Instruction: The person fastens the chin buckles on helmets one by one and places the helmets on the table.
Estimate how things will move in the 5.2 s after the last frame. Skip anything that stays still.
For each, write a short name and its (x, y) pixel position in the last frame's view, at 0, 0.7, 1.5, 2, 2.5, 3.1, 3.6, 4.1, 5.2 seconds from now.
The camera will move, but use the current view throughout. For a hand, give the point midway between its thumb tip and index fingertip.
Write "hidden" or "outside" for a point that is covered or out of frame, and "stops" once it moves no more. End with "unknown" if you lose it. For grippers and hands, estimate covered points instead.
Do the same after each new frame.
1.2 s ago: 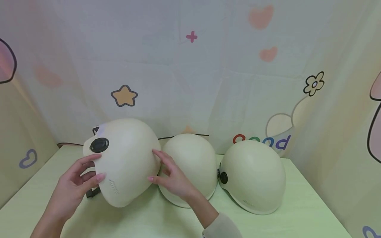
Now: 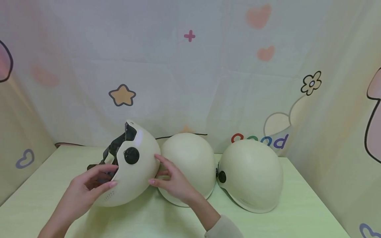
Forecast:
cream helmet with black lining: (126, 165) (122, 164) (115, 167) (115, 170) (113, 172) (113, 173) (114, 173) (111, 175) (112, 175)
left hand: (124, 170) (138, 175) (144, 189) (118, 167) (87, 153) (90, 148) (87, 139) (97, 150) (104, 159)
right hand: (157, 163) (156, 165) (154, 167) (156, 170) (156, 172) (157, 176) stops

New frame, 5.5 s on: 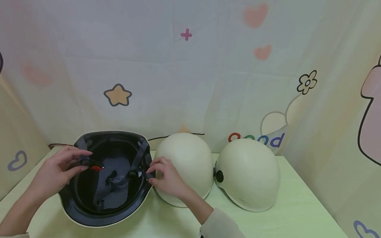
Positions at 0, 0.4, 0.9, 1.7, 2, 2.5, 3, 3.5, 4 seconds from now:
right hand: (154, 174) (154, 175) (158, 169) (171, 165) (174, 167) (179, 164) (181, 165) (175, 162) (178, 155)

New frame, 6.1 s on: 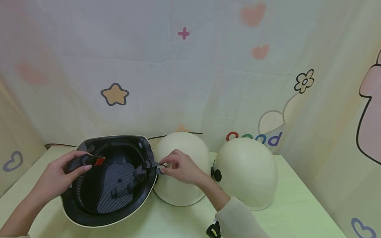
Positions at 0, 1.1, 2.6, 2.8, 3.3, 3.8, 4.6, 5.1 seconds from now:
right hand: (165, 165) (127, 164) (136, 172) (136, 169) (151, 165) (163, 169) (164, 175) (161, 175)

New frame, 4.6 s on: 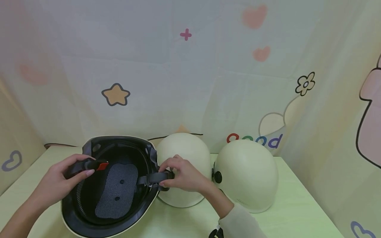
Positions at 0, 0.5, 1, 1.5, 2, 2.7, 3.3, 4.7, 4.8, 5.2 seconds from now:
left hand: (102, 163) (102, 163) (103, 161) (101, 158) (110, 162) (113, 163) (117, 163) (116, 166) (115, 167) (115, 169)
right hand: (164, 176) (162, 177) (162, 176) (168, 168) (165, 160) (158, 160) (152, 163) (130, 170) stops

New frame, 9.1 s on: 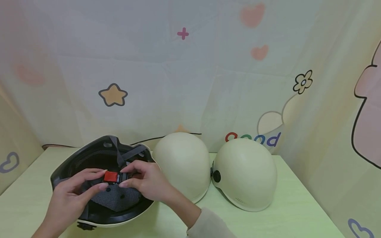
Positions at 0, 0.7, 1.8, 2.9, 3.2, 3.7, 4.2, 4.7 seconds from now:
cream helmet with black lining: (104, 182) (102, 183) (105, 182) (106, 181) (112, 176) (107, 166) (109, 166) (111, 165)
left hand: (114, 174) (117, 170) (97, 207) (91, 182) (91, 174) (84, 160) (90, 166) (84, 161)
right hand: (128, 176) (131, 172) (153, 176) (162, 170) (162, 170) (156, 172) (155, 174) (157, 170)

